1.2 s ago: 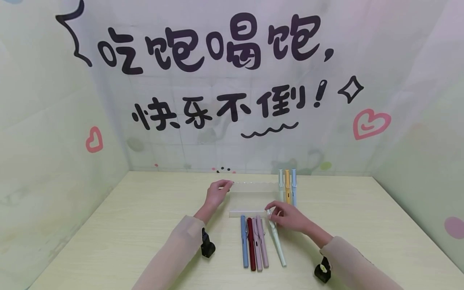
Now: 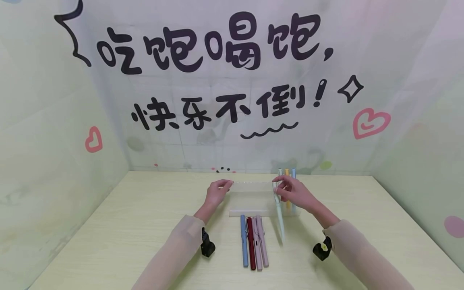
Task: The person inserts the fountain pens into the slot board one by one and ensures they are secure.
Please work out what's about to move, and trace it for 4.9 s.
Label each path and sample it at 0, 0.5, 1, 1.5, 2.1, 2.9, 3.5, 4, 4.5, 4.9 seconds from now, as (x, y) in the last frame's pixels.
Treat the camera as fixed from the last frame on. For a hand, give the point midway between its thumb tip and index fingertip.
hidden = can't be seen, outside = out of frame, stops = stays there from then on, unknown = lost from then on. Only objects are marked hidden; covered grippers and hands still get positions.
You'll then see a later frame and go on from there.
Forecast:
pale mint fountain pen: (279, 213) (280, 199) (282, 189) (279, 187) (277, 188) stops
right hand: (266, 186) (269, 177) (273, 167) (273, 167) (270, 172) (267, 174) stops

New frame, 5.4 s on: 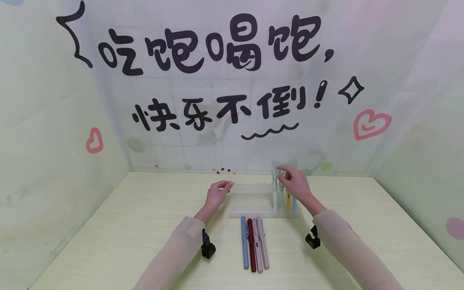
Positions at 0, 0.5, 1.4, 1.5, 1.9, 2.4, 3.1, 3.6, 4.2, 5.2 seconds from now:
dusty pink fountain pen: (262, 242) (262, 242) (262, 242) (263, 242) (266, 244) (274, 245) (282, 244) (277, 242) (273, 239) (275, 227)
right hand: (269, 172) (268, 187) (255, 220) (254, 221) (254, 221) (256, 222) (257, 221) (257, 217) (257, 216) (260, 203)

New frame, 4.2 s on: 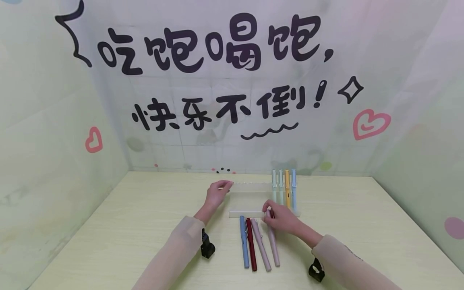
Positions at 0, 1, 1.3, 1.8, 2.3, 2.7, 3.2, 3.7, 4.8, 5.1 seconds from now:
dusty pink fountain pen: (273, 238) (274, 227) (276, 216) (277, 199) (276, 184) (270, 187) (269, 189) stops
right hand: (257, 215) (260, 203) (263, 193) (266, 175) (270, 163) (265, 167) (264, 173) (263, 174) (259, 171) (260, 171)

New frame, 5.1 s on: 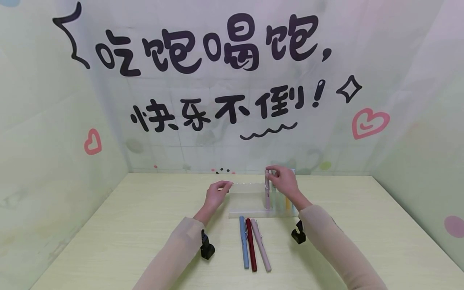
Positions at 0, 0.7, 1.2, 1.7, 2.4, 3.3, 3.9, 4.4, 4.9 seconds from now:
lilac fountain pen: (261, 245) (261, 245) (261, 245) (261, 245) (261, 245) (269, 244) (271, 244) (276, 242) (274, 237)
right hand: (259, 172) (260, 171) (260, 178) (255, 201) (246, 219) (248, 223) (249, 224) (250, 222) (249, 220)

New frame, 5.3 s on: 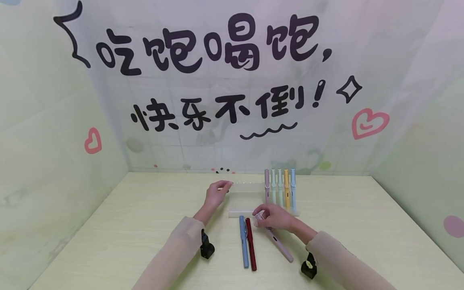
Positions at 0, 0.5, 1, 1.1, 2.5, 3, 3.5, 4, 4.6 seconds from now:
lilac fountain pen: (274, 238) (272, 240) (271, 237) (271, 236) (268, 192) (265, 187) (262, 189) stops
right hand: (248, 220) (247, 219) (250, 214) (251, 212) (258, 170) (256, 165) (254, 169) (252, 174) (254, 174)

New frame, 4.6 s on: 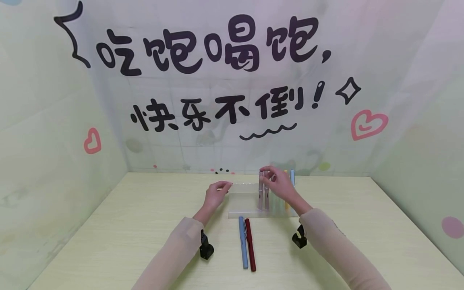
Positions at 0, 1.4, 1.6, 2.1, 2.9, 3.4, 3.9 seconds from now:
dark red fountain pen: (250, 244) (250, 244) (250, 244) (250, 244) (252, 247) (253, 246) (259, 247)
right hand: (254, 174) (253, 172) (254, 172) (246, 204) (241, 225) (244, 226) (245, 225)

